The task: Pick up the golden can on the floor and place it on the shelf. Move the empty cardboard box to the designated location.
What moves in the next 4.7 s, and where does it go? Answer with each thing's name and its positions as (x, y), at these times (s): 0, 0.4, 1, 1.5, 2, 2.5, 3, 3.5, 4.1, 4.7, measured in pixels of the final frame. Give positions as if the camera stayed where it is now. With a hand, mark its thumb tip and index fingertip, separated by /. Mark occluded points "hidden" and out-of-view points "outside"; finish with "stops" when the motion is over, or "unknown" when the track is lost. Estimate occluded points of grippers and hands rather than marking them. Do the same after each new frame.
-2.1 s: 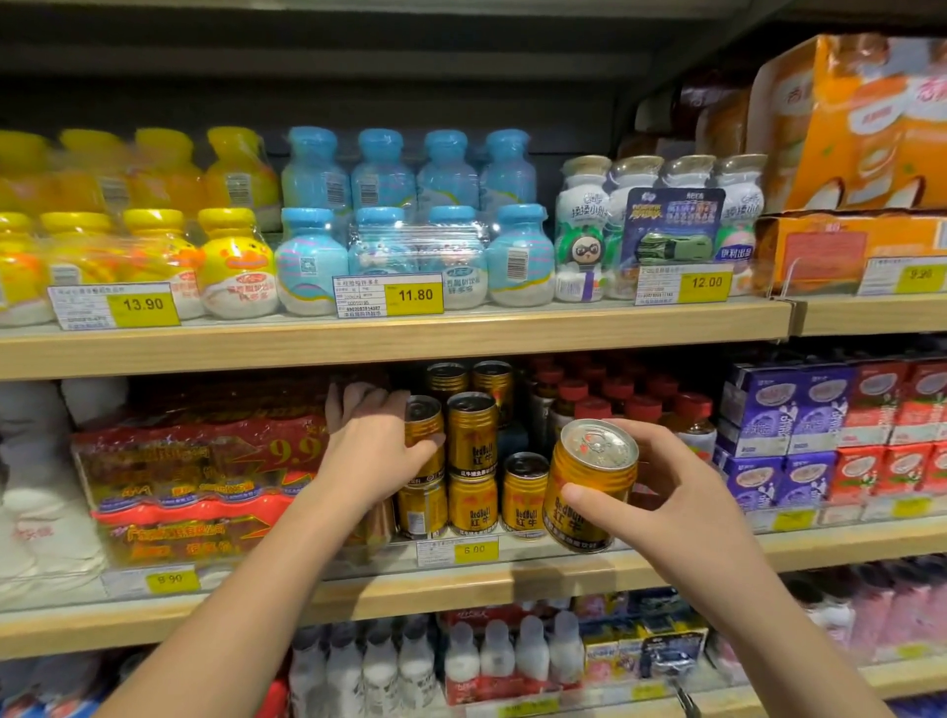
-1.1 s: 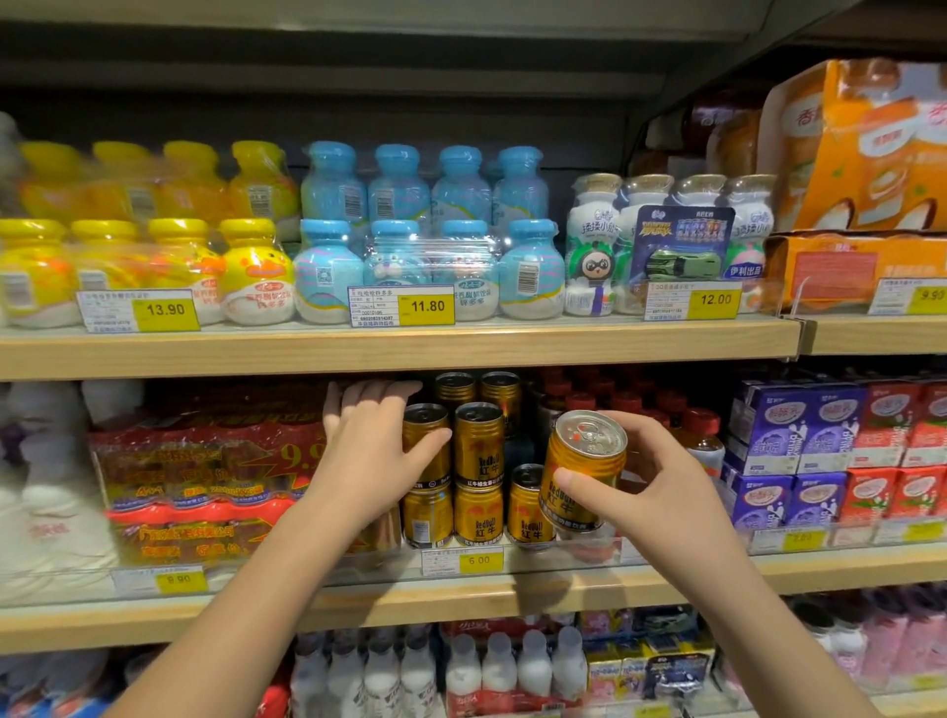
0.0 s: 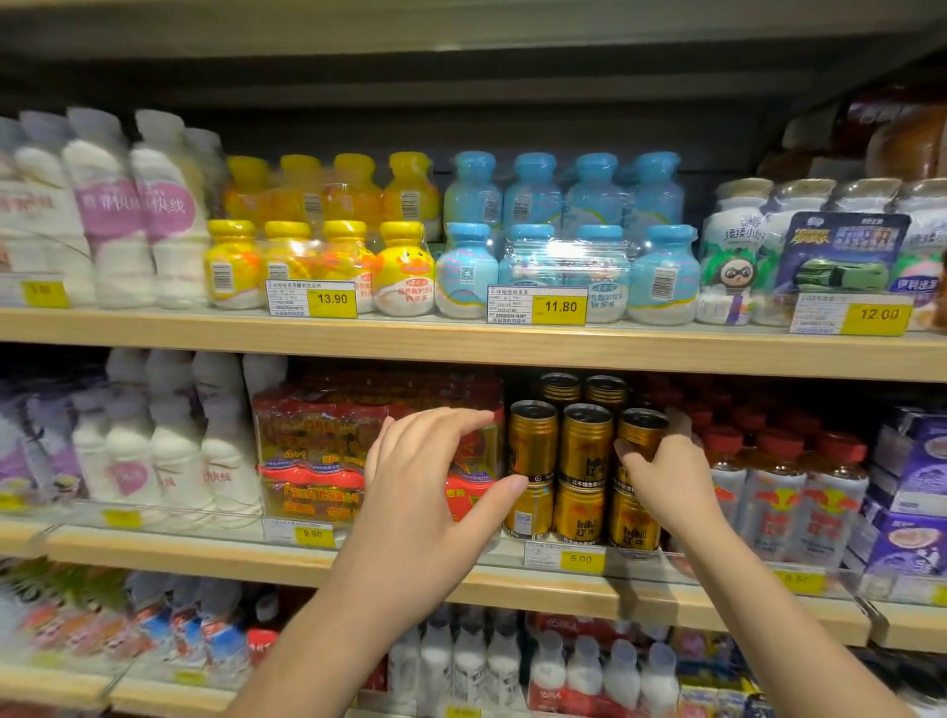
left hand: (523, 472)/(503, 410) (517, 475)/(494, 411) (472, 471)/(442, 410) (308, 630)/(282, 574) outside outside outside outside outside outside
right hand: (617, 446)/(649, 447) (621, 426)/(657, 392) (518, 456)/(539, 393) (375, 655)/(390, 577) outside outside outside outside outside outside

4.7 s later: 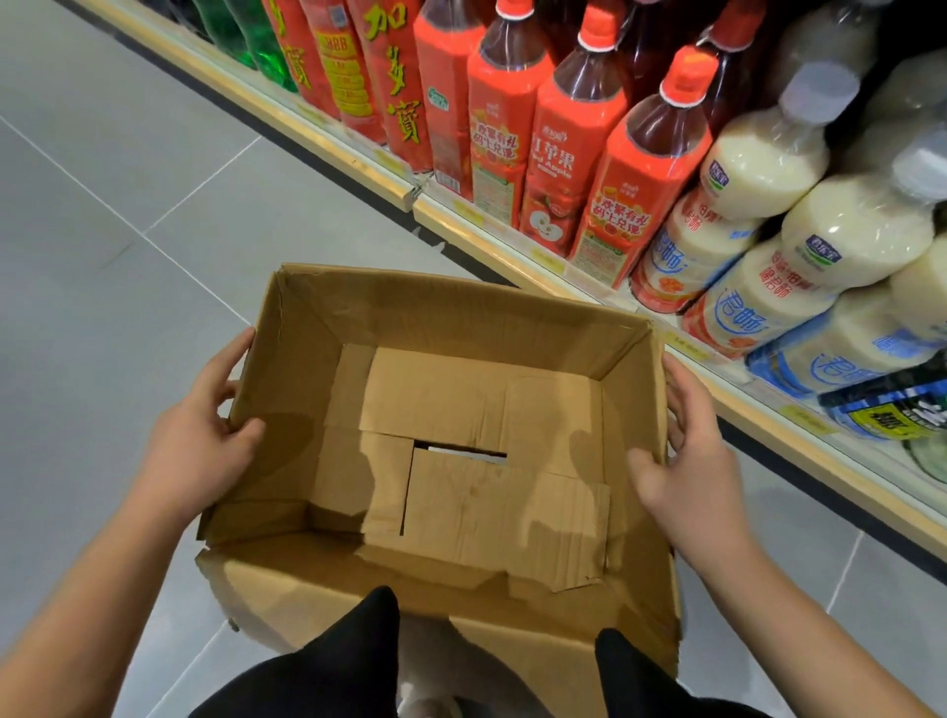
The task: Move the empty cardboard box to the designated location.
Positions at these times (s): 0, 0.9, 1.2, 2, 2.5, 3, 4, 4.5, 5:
empty cardboard box: (451, 477) hidden hidden hidden hidden hidden hidden outside outside

